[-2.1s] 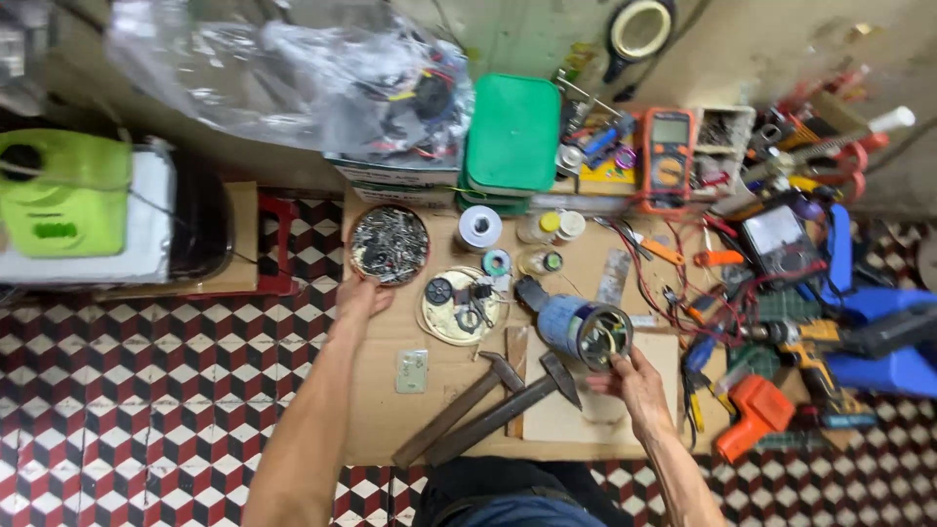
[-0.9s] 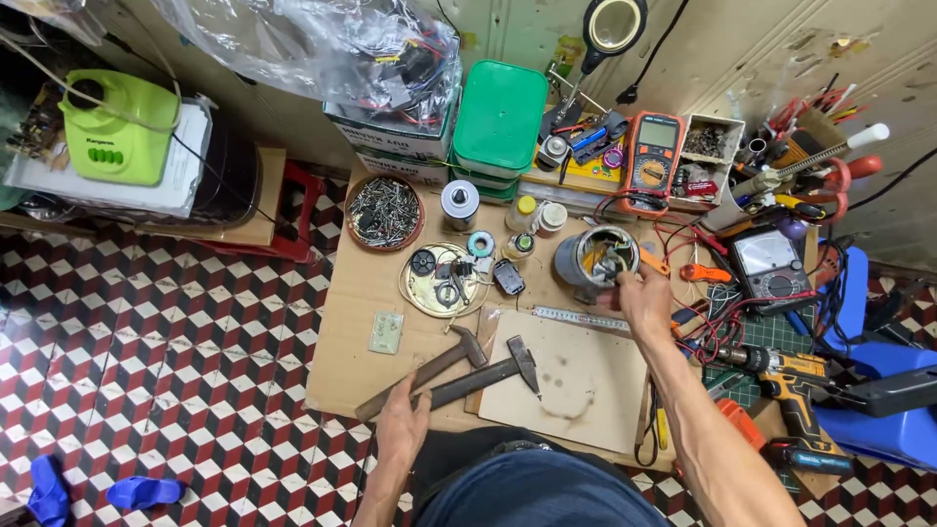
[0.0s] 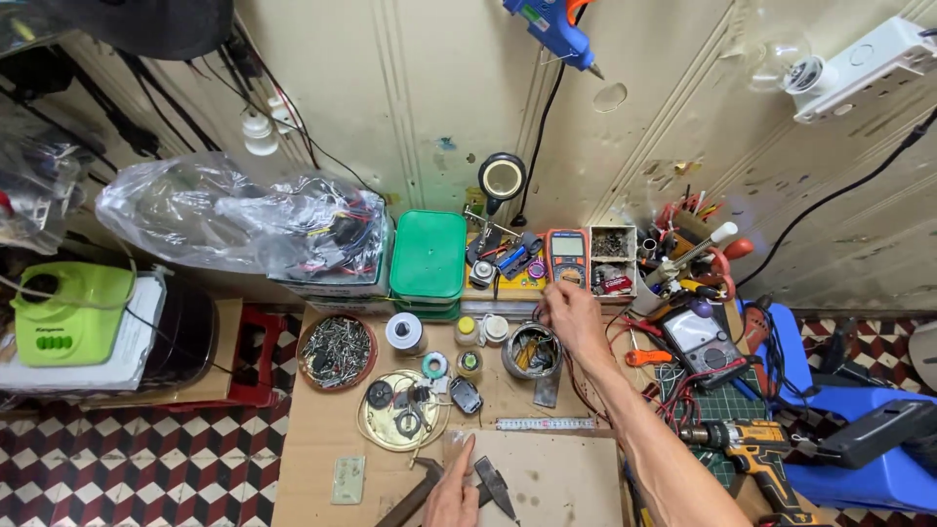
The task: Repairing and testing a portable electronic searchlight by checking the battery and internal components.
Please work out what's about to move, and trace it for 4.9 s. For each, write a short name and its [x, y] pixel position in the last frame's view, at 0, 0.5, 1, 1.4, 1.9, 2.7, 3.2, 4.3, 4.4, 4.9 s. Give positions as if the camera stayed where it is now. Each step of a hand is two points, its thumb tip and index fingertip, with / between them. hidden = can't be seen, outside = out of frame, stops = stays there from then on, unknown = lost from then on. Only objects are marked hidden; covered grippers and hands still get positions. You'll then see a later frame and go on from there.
cylindrical searchlight housing with wires: [531, 353] [531, 353] [531, 353] [531, 353] [531, 353] [531, 353] [531, 353] [538, 370] [554, 408] [556, 495]
gray handle assembly with blue battery: [518, 256] [518, 256] [516, 267] [519, 266] [516, 272] [524, 270] [538, 308] [372, 480] [369, 468] [442, 435]
left hand: [464, 484]/[468, 440] [467, 486]/[466, 451] [467, 475]/[465, 443] [468, 470]/[468, 440] [474, 474]/[474, 448] [474, 461]/[473, 437] [519, 364]/[490, 321] [381, 481]/[396, 465] [377, 475]/[391, 459] [457, 442]/[465, 429]
right hand: [551, 295]/[546, 287] [532, 283]/[547, 252] [536, 262]/[528, 238] [536, 261]/[531, 237] [534, 269]/[531, 239] [541, 270]/[544, 247] [558, 314]/[561, 283] [555, 389]/[552, 375] [568, 426]/[567, 405] [617, 520]/[627, 501]

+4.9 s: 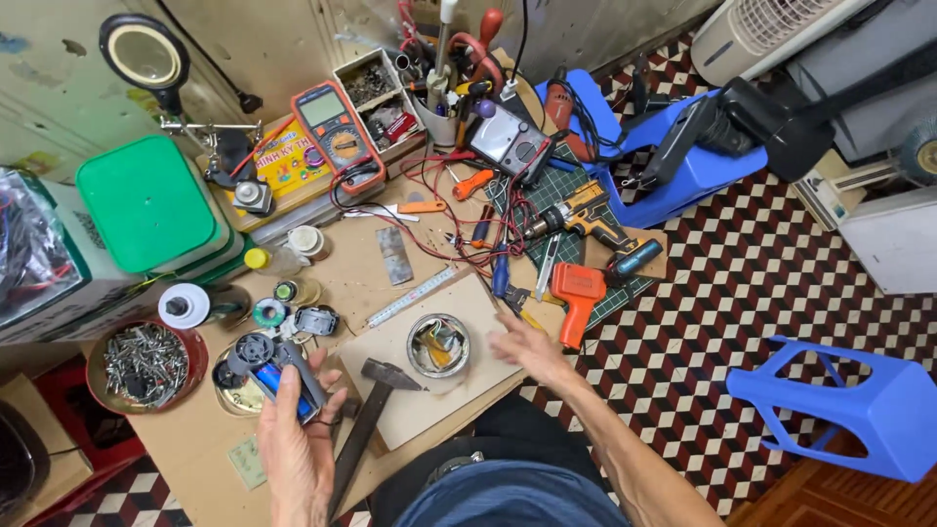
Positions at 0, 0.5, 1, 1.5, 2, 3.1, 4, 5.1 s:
gray handle assembly with blue battery: [278, 376] [326, 360] [355, 330] [327, 334] [283, 368] [304, 358] [273, 343] [302, 351]
thin brown wooden board: [644, 255] [659, 246] [633, 255] [657, 242] [723, 243] [444, 316] stops
left hand: [285, 375]/[298, 356] [337, 355]/[340, 340] [365, 327]/[366, 315] [332, 336]/[341, 319] [278, 372]/[295, 352] [296, 359]/[326, 328] [254, 342]/[293, 306] [299, 374]/[326, 346]
right hand: [499, 331]/[507, 310] [647, 252]/[656, 259] [649, 246]/[669, 252] [669, 239]/[682, 238] [737, 254]/[770, 252] [407, 343]/[396, 325] [405, 430]/[399, 436] [350, 364]/[339, 342]

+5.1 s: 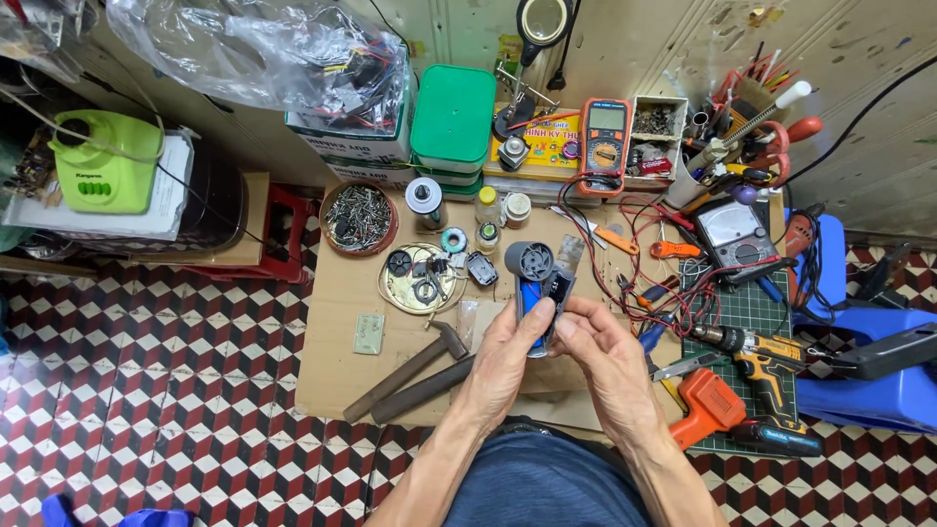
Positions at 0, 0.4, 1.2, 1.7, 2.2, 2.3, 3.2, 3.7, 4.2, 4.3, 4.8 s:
gray handle assembly with blue battery: [539, 290] [546, 293] [550, 351] [548, 358] [561, 356] [564, 358] [574, 364] [569, 362] stops
left hand: [540, 305]/[559, 300] [539, 306]/[563, 293] [548, 356]/[552, 371] [552, 367]/[542, 368] [566, 365]/[548, 364] [570, 366]/[543, 361] [559, 355]/[561, 339] [558, 354]/[552, 342] [547, 353]/[540, 348] stops
right hand: [566, 326]/[556, 303] [574, 325]/[570, 302] [580, 363]/[580, 347] [580, 376]/[583, 356] [588, 377]/[594, 355] [588, 376]/[594, 354] [595, 377]/[602, 354] [595, 377]/[603, 357] stops

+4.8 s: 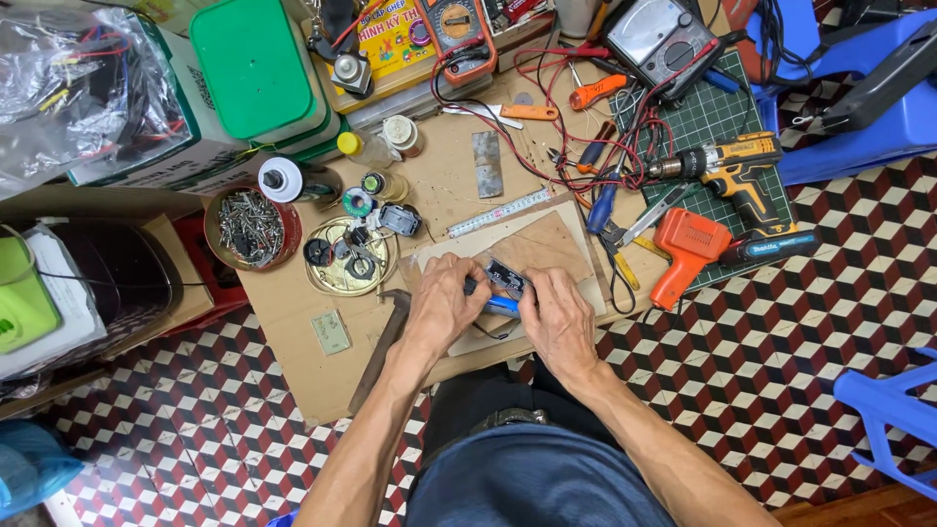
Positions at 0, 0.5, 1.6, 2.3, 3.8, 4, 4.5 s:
right hand: [529, 290]/[529, 272] [528, 297]/[529, 280] [528, 299]/[532, 281] [529, 296]/[532, 277] [527, 296]/[527, 279] [524, 298]/[524, 279] [565, 313]/[572, 292]

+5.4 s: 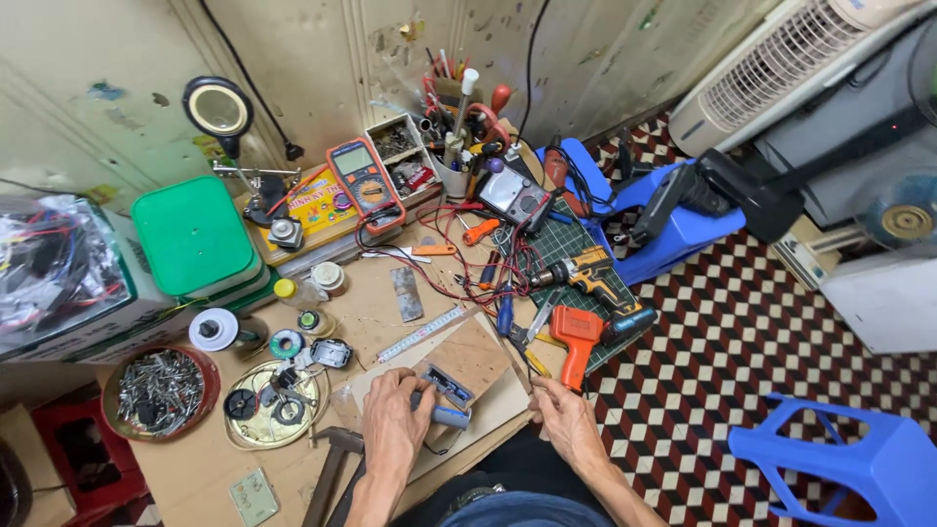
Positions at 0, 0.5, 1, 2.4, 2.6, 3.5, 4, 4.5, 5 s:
left hand: [432, 392]/[425, 387] [369, 395]/[357, 379] [347, 459]/[363, 446] [389, 453]/[379, 446] [389, 439]/[380, 432] [400, 429]/[391, 415] [391, 497]/[382, 488] [369, 470]/[359, 460] [378, 474]/[368, 465]
right hand: [538, 393]/[537, 372] [521, 311]/[522, 269] [463, 263]/[457, 261] [477, 226]/[484, 237] [523, 265]/[516, 260] [530, 331]/[528, 323] [456, 183]/[453, 168] [458, 180]/[465, 177] [451, 174]/[456, 167]

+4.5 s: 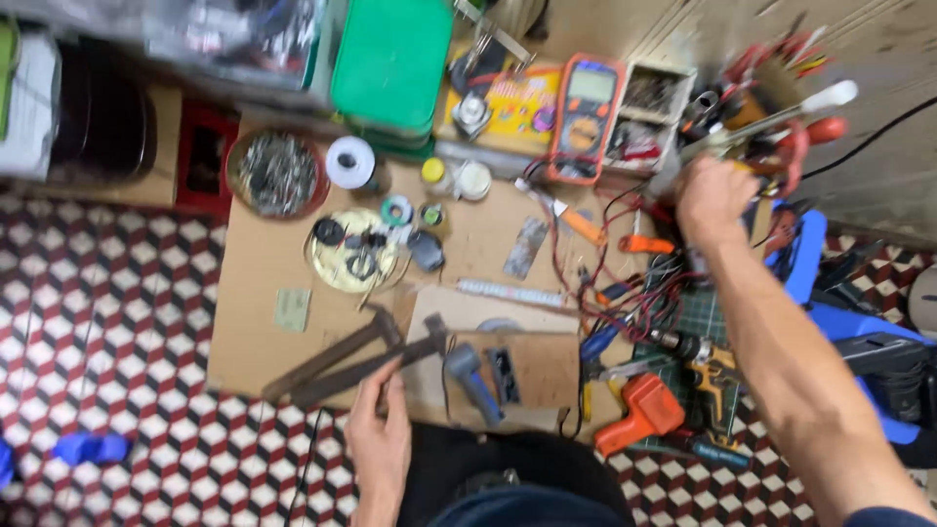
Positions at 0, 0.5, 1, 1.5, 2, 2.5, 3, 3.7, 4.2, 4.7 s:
magnifying glass soldering stand: [495, 37] [495, 37] [495, 37] [495, 37] [495, 37] outside outside [660, 356] [642, 380] [649, 417]
left hand: [394, 380]/[392, 362] [398, 391]/[396, 373] [413, 403]/[410, 383] [415, 415]/[414, 395] [419, 382]/[412, 368] [431, 353]/[437, 342] [387, 336]/[399, 326] [460, 489]/[478, 492] [387, 376]/[380, 356] [433, 262]/[408, 218]
right hand: [686, 177]/[697, 180] [685, 164]/[698, 161] [680, 165]/[688, 166] [687, 147]/[691, 142] [642, 127]/[654, 136] [454, 9]/[465, 12] [479, 28]/[491, 35] [648, 388]/[639, 402] [638, 404]/[625, 412] [642, 446]/[635, 433]

